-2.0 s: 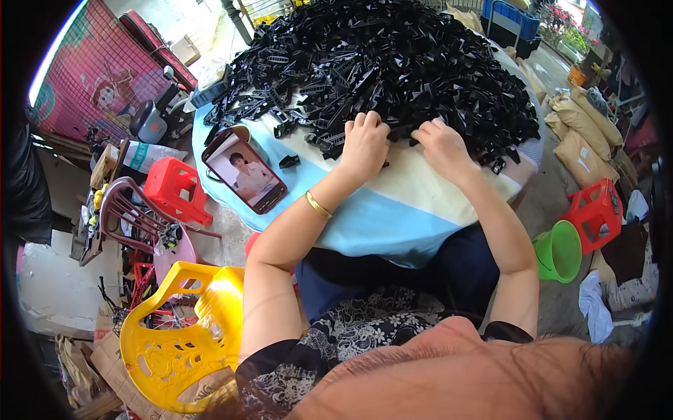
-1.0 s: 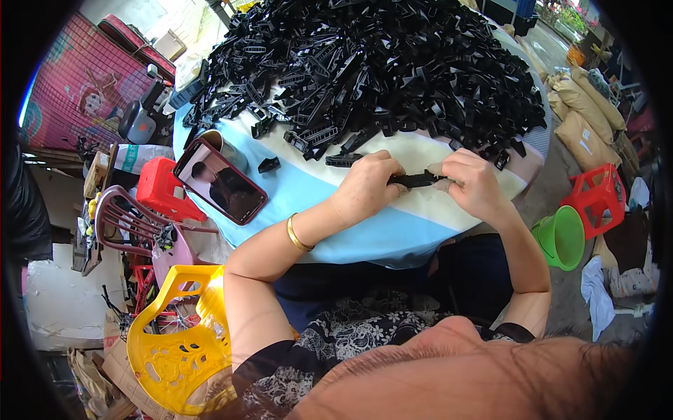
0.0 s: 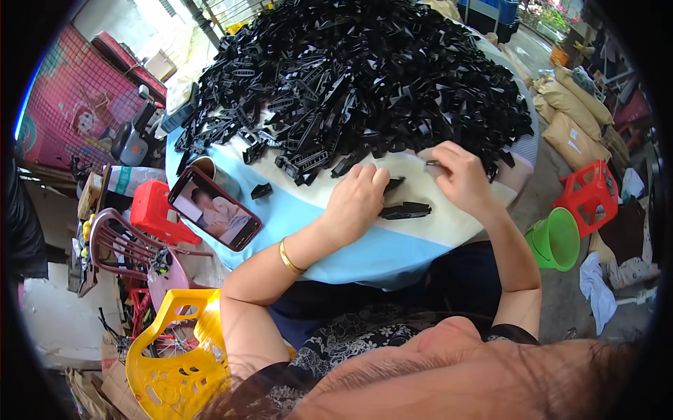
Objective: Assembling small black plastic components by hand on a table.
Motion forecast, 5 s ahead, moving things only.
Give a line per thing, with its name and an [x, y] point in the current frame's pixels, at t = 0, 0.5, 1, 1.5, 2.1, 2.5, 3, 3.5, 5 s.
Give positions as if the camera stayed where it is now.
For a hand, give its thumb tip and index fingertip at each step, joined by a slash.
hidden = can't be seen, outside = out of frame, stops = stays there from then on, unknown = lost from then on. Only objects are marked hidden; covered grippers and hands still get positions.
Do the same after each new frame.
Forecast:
long black plastic part: [391, 185] [386, 196] [401, 202] [397, 203] [402, 229] stops
small black plastic clip: [433, 164] [428, 191] [428, 205] [409, 199] [405, 218] stops
long black plastic part: hidden hidden [350, 162] [350, 162] [364, 161] [401, 198] [398, 197] [398, 199] [393, 215]
small black plastic clip: hidden hidden hidden hidden hidden [434, 174] [427, 195] [417, 197] [419, 206]
left hand: [374, 200]/[379, 183] [373, 205]/[398, 188] [391, 210]/[396, 193] [387, 211]/[387, 201] [357, 178]/[350, 169] [393, 207]/[392, 192] [389, 205]/[386, 194] [394, 206]/[392, 195] [389, 191]/[384, 177]
right hand: [440, 171]/[428, 159] [433, 194]/[428, 185] [439, 220]/[437, 208] [424, 203]/[418, 195] [441, 160]/[434, 151] [452, 186]/[442, 175] [438, 198]/[428, 188] [427, 199]/[421, 195] [431, 178]/[425, 165]

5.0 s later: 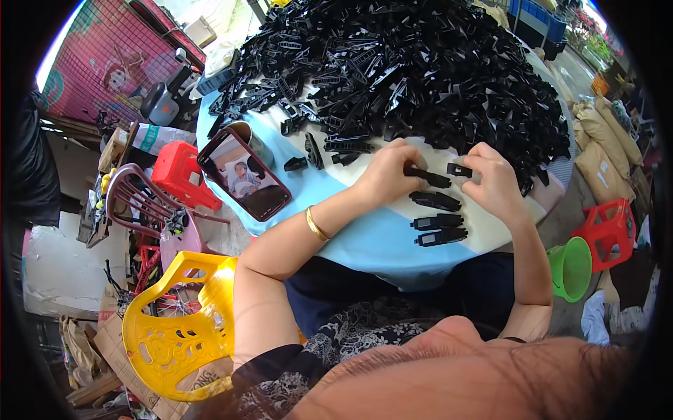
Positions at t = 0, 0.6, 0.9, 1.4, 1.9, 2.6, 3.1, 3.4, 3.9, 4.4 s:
long black plastic part: [426, 175] [428, 179] [429, 188] [429, 199] stops
small black plastic clip: [460, 170] [449, 178] [446, 186] [451, 194] [451, 194] [451, 194] [451, 194] hidden hidden hidden
long black plastic part: hidden hidden hidden [389, 139] [399, 147] [413, 163] [414, 189] stops
small black plastic clip: hidden hidden hidden [421, 140] [431, 158] [432, 160] [432, 184] stops
long black plastic part: hidden hidden hidden hidden hidden hidden [392, 146] [385, 149] [396, 171] [392, 161]
small black plastic clip: hidden hidden hidden hidden hidden hidden hidden hidden [415, 140] [417, 157]
left hand: [424, 185]/[420, 170] [416, 187]/[415, 175] [411, 193]/[413, 174] [381, 149]/[385, 139] [403, 155]/[401, 122] [401, 173]/[398, 162] [387, 156]/[385, 138] [379, 154]/[381, 138] [403, 178]/[400, 161] [392, 166]/[396, 153]
right hand: [467, 180]/[463, 166] [463, 185]/[452, 176] [457, 187]/[449, 176] [440, 144]/[435, 138] [443, 163]/[430, 151] [450, 160]/[441, 155] [429, 164]/[428, 157] [420, 147]/[413, 135] [426, 144]/[415, 132] [428, 162]/[415, 151]

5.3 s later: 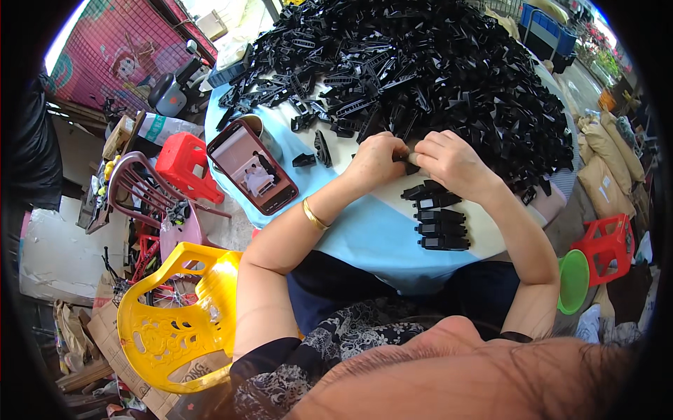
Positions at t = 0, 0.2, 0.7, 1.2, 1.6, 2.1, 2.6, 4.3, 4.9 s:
long black plastic part: [405, 160] [411, 159] [419, 155] [424, 177] [424, 177] [424, 177] [424, 177] hidden hidden
small black plastic clip: [427, 159] [427, 158] [432, 157] [435, 181] [435, 181] [435, 181] hidden hidden hidden
long black plastic part: hidden hidden hidden hidden [402, 136] [410, 158] [416, 176] [413, 189] [413, 189]
small black plastic clip: hidden hidden hidden hidden [428, 134] [431, 158] [428, 177] hidden hidden
left hand: [397, 166]/[402, 153] [398, 167]/[403, 153] [404, 166]/[401, 153] [406, 144]/[397, 126] [392, 151]/[394, 139] [399, 166]/[397, 153] [405, 185]/[405, 172] [407, 174]/[405, 161] [361, 113]/[356, 102]
right hand: [427, 168]/[418, 159] [438, 169]/[428, 152] [450, 160]/[438, 154] [436, 140]/[430, 127] [446, 140]/[435, 125] [449, 162]/[434, 150] [437, 178]/[431, 169] [456, 169]/[451, 164] [435, 154]/[421, 143]

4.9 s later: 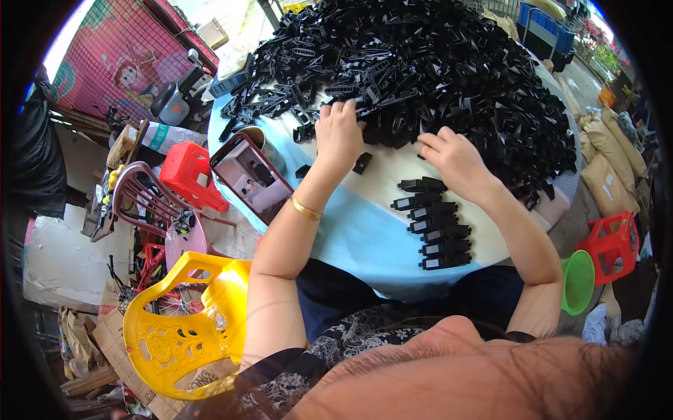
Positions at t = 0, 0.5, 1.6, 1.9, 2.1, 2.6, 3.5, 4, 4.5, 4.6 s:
long black plastic part: hidden [388, 121] [417, 177] [421, 180] [424, 180] [425, 208] stops
small black plastic clip: hidden [439, 169] [434, 174] [446, 179] [443, 179] [445, 212] stops
long black plastic part: hidden hidden [357, 141] [357, 141] [357, 141] [377, 147] [413, 159] [414, 172] stops
left hand: [363, 123]/[357, 111] [375, 128]/[378, 122] [413, 191]/[413, 174] [405, 188]/[403, 178] [407, 189]/[405, 179] [363, 148]/[359, 131] [405, 175]/[407, 163] [409, 186]/[405, 167] [404, 181]/[401, 174] [404, 181]/[402, 174]
right hand: [437, 162]/[423, 151] [447, 175]/[438, 163] [445, 183]/[444, 173] [461, 187]/[458, 180] [458, 186]/[454, 179] [421, 190]/[421, 180] [438, 175]/[435, 164] [449, 167]/[438, 159] [443, 170]/[431, 165] [440, 172]/[429, 168]

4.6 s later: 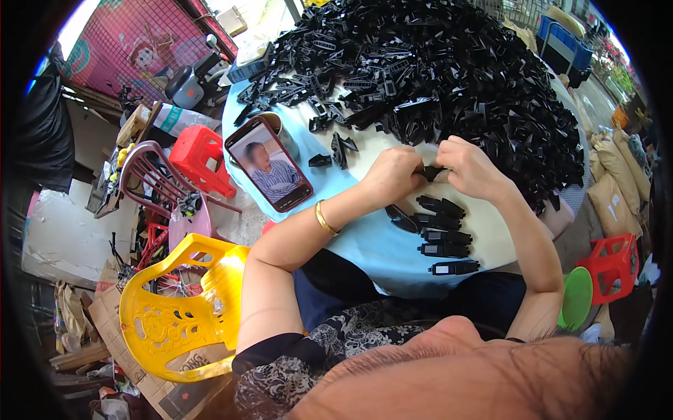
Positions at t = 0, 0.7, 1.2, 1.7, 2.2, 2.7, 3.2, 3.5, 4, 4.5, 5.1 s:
long black plastic part: [426, 172] [423, 200] [433, 204] [433, 204] [433, 204] [433, 204] [433, 204] [433, 204] hidden hidden hidden
long black plastic part: hidden hidden [450, 165] [439, 151] [438, 161] [431, 165] [437, 189] stops
small black plastic clip: hidden hidden hidden [459, 145] [449, 160] [447, 166] [449, 192] [449, 192] hidden hidden hidden
long black plastic part: hidden hidden hidden hidden hidden hidden [431, 141] [448, 159] [442, 171] [424, 168] [431, 171]
small black plastic clip: hidden hidden hidden hidden hidden hidden [467, 153] [462, 160] [461, 158] [445, 171] [453, 176]
left hand: [414, 178]/[413, 172] [400, 154]/[379, 130] [409, 154]/[424, 139] [417, 156]/[422, 140] [418, 171]/[427, 158] [413, 170]/[417, 162] [416, 151]/[428, 134] [429, 165]/[439, 153] [424, 185]/[427, 171] [417, 182]/[419, 169] [415, 179]/[418, 169]
right hand: [450, 173]/[440, 168] [440, 202]/[449, 193] [458, 170]/[449, 156] [464, 150]/[458, 141] [447, 168]/[440, 154] [463, 171]/[453, 163] [468, 164]/[469, 153] [468, 165]/[468, 158] [479, 161]/[466, 151] [445, 179]/[440, 167] [464, 181]/[458, 171]

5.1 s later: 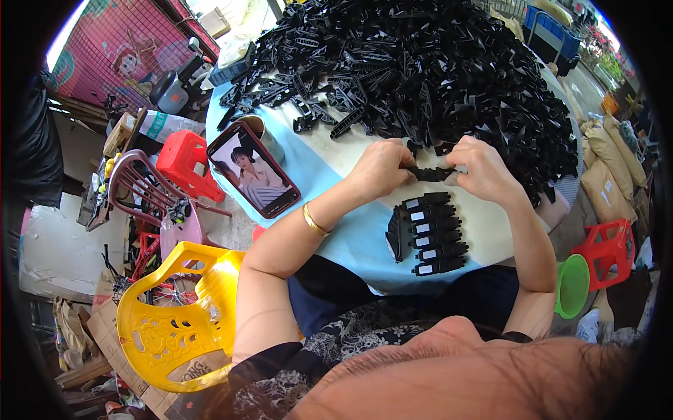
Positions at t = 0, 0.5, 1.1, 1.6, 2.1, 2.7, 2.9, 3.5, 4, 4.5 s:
long black plastic part: [424, 173] [423, 173] [457, 199] stops
long black plastic part: hidden hidden hidden [423, 147] [413, 169] [420, 167] [421, 167] [421, 189] stops
small black plastic clip: hidden hidden [410, 157] [442, 163] [430, 156] [440, 164] [434, 165] [439, 190] stops
long black plastic part: hidden hidden [345, 123] [345, 123] [345, 123] [345, 123] [345, 123] [387, 145] [422, 167] [418, 163]
small black plastic clip: hidden hidden hidden hidden hidden hidden hidden [451, 149] [438, 149] [437, 157]
left hand: [405, 177]/[408, 166] [406, 177]/[408, 167] [396, 128]/[411, 108] [411, 157]/[410, 142] [404, 163]/[413, 149] [401, 173]/[402, 162] [406, 174]/[407, 163] [345, 134]/[343, 115] [408, 161]/[413, 158] [401, 168]/[402, 158]
right hand: [456, 177]/[449, 167] [456, 176]/[451, 169] [429, 161]/[413, 152] [453, 171]/[441, 159] [436, 160]/[430, 146] [447, 168]/[446, 159] [448, 167]/[439, 162] [465, 155]/[454, 142] [446, 150]/[436, 137] [447, 163]/[442, 153]

